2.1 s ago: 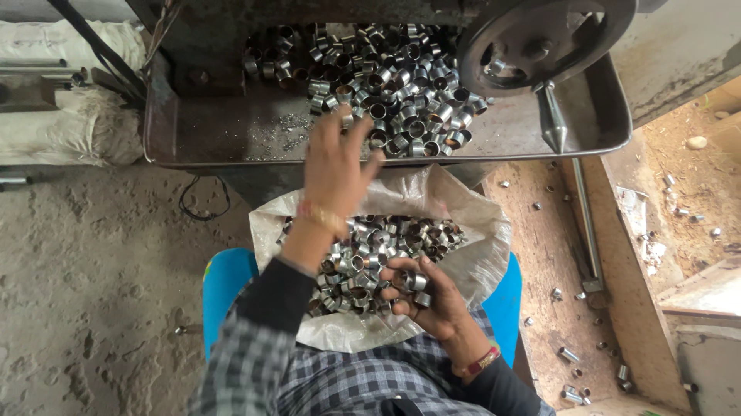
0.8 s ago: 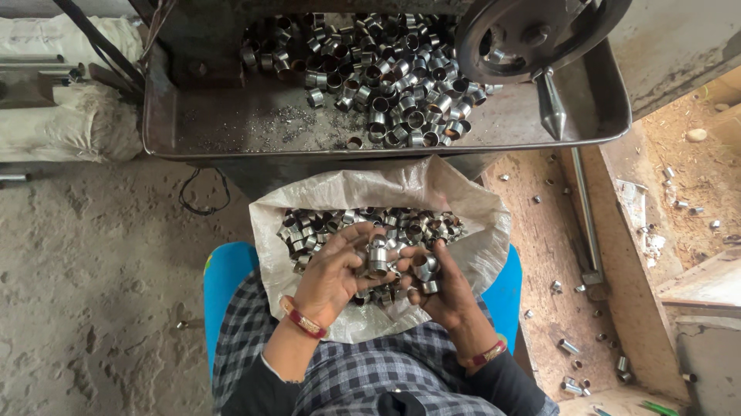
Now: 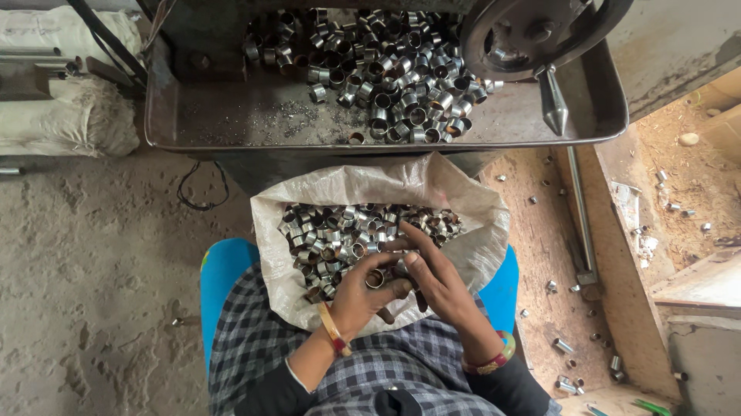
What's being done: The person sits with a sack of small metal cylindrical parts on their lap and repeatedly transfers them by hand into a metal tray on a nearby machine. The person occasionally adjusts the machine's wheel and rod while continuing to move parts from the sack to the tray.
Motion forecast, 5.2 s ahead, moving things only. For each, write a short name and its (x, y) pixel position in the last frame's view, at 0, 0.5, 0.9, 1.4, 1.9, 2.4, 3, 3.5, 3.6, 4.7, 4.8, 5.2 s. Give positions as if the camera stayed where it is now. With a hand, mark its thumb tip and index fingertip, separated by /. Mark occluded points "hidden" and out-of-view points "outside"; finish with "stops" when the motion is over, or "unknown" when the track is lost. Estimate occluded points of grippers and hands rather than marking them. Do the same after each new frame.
handful of steel rings: (410, 263) (434, 258) (441, 269) (413, 296) (413, 292) (434, 263) (447, 256) (405, 265) (407, 258) (420, 236) (421, 234) (476, 232)
handful of steel rings: (380, 277) (386, 253) hidden hidden hidden hidden hidden hidden hidden hidden hidden hidden
handful of steel rings: hidden hidden hidden (338, 76) (329, 88) (385, 206) (376, 245) (369, 244) (359, 242) (378, 260) hidden hidden
left hand: (407, 283)/(406, 258) (388, 264)/(390, 247) (381, 200)/(381, 192) (362, 124)/(367, 90) (320, 75)/(318, 56) (377, 204)/(382, 174) (377, 253)/(379, 222) (375, 251)/(378, 226) (368, 249)/(373, 228) (353, 233)/(375, 235) (373, 242)/(378, 234) (372, 206)/(368, 199)
right hand: (413, 256)/(405, 226) (443, 233)/(420, 234) (453, 242)/(423, 246) (418, 270)/(388, 274) (418, 264)/(388, 270) (436, 236)/(414, 226) (447, 228)/(428, 223) (399, 259)/(388, 248) (410, 249)/(399, 240) (422, 219)/(383, 222) (443, 214)/(406, 215) (493, 215)/(478, 208)

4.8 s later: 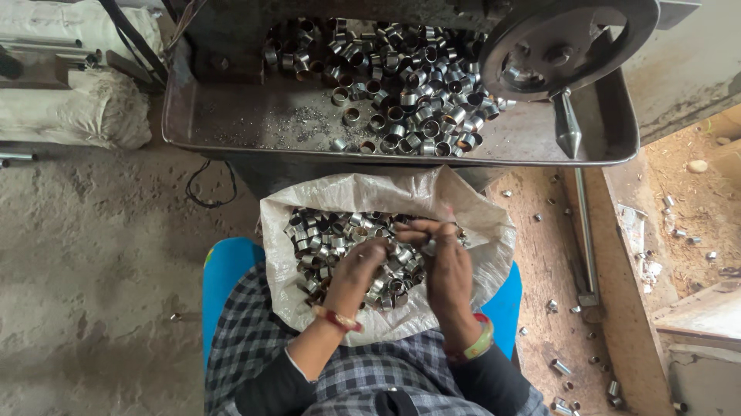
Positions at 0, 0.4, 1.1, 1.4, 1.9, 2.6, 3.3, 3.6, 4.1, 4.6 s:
handful of steel rings: (428, 245) (482, 247) hidden hidden hidden hidden hidden hidden hidden hidden
handful of steel rings: hidden hidden (343, 65) (340, 73) (340, 100) (337, 176) (333, 247) (341, 253) (352, 253) hidden
handful of steel rings: hidden hidden hidden hidden hidden (479, 128) (475, 128) (482, 133) (381, 238) (372, 249)
left hand: (380, 250)/(385, 242) (382, 214)/(378, 208) (366, 114)/(358, 66) (358, 101)/(354, 71) (322, 81)/(334, 84) (366, 264)/(387, 233) (348, 244)/(344, 234) (338, 235)/(353, 228) (343, 230)/(372, 224) (347, 232)/(369, 224)
right hand: (451, 227)/(414, 225) (501, 231)/(486, 223) (485, 137)/(491, 118) (476, 138)/(482, 127) (467, 136)/(471, 112) (470, 137)/(473, 117) (473, 139)/(469, 116) (477, 122)/(483, 111) (382, 246)/(379, 218) (463, 151)/(476, 131)

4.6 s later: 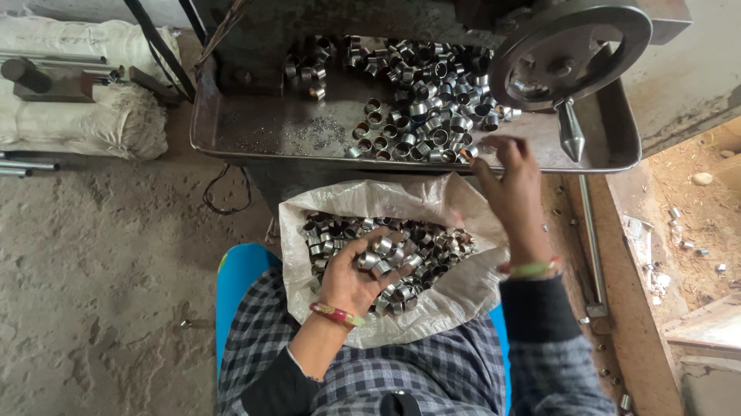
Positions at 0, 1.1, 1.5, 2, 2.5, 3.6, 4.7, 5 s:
handful of steel rings: hidden (364, 113) (374, 130) (392, 251) hidden hidden hidden hidden
handful of steel rings: hidden (467, 137) (499, 145) (484, 216) (451, 273) (449, 256) (465, 265) (457, 254)
handful of steel rings: hidden hidden hidden hidden hidden (396, 123) (400, 206) (392, 269)
left hand: (365, 238)/(385, 231) (369, 124)/(371, 103) (364, 130)/(367, 109) (397, 253)/(390, 237) (375, 264)/(384, 259) (410, 149)/(401, 124) (394, 200)/(403, 194) (388, 256)/(406, 253)
right hand: (475, 161)/(488, 142) (461, 143)/(467, 121) (510, 120)/(516, 107) (494, 207)/(475, 189) (456, 265)/(435, 239) (471, 240)/(443, 231) (482, 257)/(464, 242) (475, 252)/(455, 231)

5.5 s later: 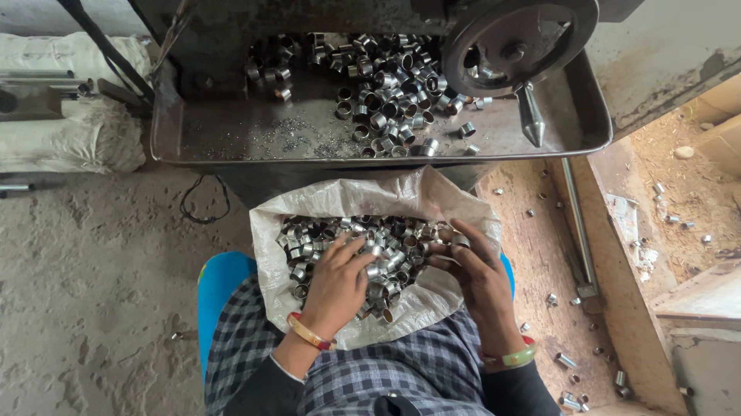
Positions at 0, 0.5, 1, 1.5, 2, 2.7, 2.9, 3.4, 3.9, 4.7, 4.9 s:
handful of steel rings: (454, 243) (471, 256) hidden hidden hidden hidden hidden hidden hidden hidden hidden
handful of steel rings: hidden hidden (356, 105) (336, 86) (380, 198) hidden hidden hidden hidden hidden hidden
handful of steel rings: hidden hidden (472, 140) (471, 131) (415, 160) (453, 269) (429, 287) (430, 285) (438, 270) (477, 238) (505, 253)
handful of steel rings: hidden hidden hidden hidden hidden hidden (373, 121) (360, 113) (350, 170) (373, 253) hidden
left hand: (364, 267)/(368, 254) (346, 257)/(357, 255) (369, 141)/(364, 107) (338, 90)/(335, 75) (362, 191)/(379, 185) (366, 209)/(359, 201) (392, 150)/(380, 117) (366, 132)/(361, 106) (341, 161)/(350, 157) (385, 258)/(380, 247) (362, 245)/(357, 240)
right hand: (459, 248)/(453, 221) (476, 251)/(469, 234) (465, 137)/(471, 119) (469, 126)/(474, 113) (421, 153)/(415, 130) (461, 258)/(444, 252) (445, 277)/(423, 269) (444, 272)/(418, 269) (453, 264)/(427, 255) (478, 232)/(460, 210) (507, 247)/(491, 222)

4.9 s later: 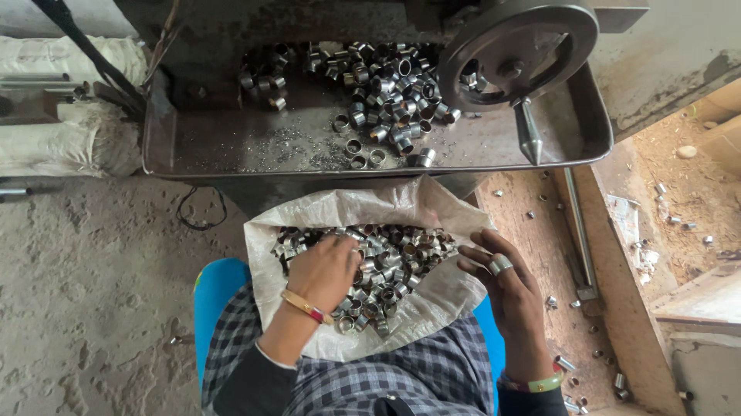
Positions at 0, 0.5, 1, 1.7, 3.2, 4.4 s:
handful of steel rings: (498, 265) (470, 285) (469, 286) (458, 279) hidden hidden
handful of steel rings: hidden (362, 107) (346, 98) (359, 213) (354, 275) hidden
handful of steel rings: hidden hidden hidden (414, 149) (414, 149) (367, 275)
left hand: (355, 256)/(350, 251) (395, 153)/(378, 113) (367, 113)/(361, 92) (334, 219)/(352, 198) (353, 267)/(361, 262) (342, 249)/(367, 248)
right hand: (500, 259)/(484, 233) (471, 280)/(454, 266) (470, 280)/(453, 268) (462, 274)/(441, 264) (412, 179)/(430, 145) (371, 228)/(371, 227)

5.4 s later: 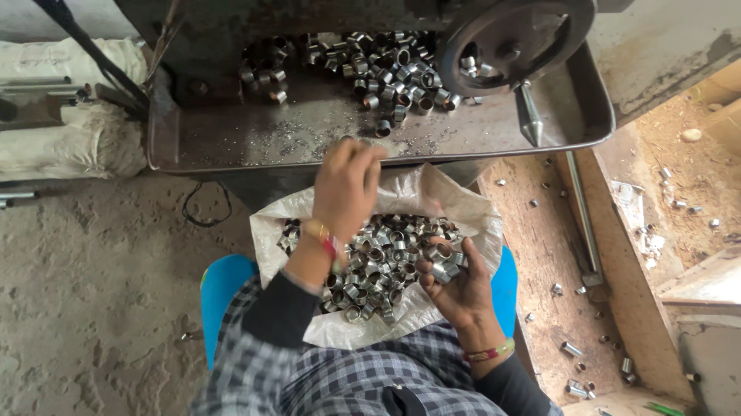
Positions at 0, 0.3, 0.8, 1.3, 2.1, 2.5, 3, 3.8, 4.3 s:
handful of steel rings: (445, 262) (439, 264) (430, 260) hidden hidden hidden hidden hidden hidden
small cluster of steel rings: (376, 143) (381, 142) (390, 140) (384, 228) (365, 260) (394, 262) (387, 254) hidden hidden
handful of steel rings: hidden hidden hidden hidden (402, 120) (400, 197) (426, 216) (474, 125) hidden
left hand: (381, 164)/(385, 154) (388, 152)/(379, 145) (394, 137)/(396, 122) (376, 221)/(385, 204) (343, 233)/(361, 237) (374, 234)/(395, 234) (398, 261)/(398, 245) (356, 117)/(345, 84) (381, 51)/(358, 40)
right hand: (468, 238)/(435, 244) (472, 243)/(429, 248) (468, 235)/(414, 235) (427, 201)/(436, 178) (400, 110)/(409, 93) (395, 200)/(392, 183) (422, 222)/(421, 205) (463, 127)/(470, 116) (478, 111)/(477, 114)

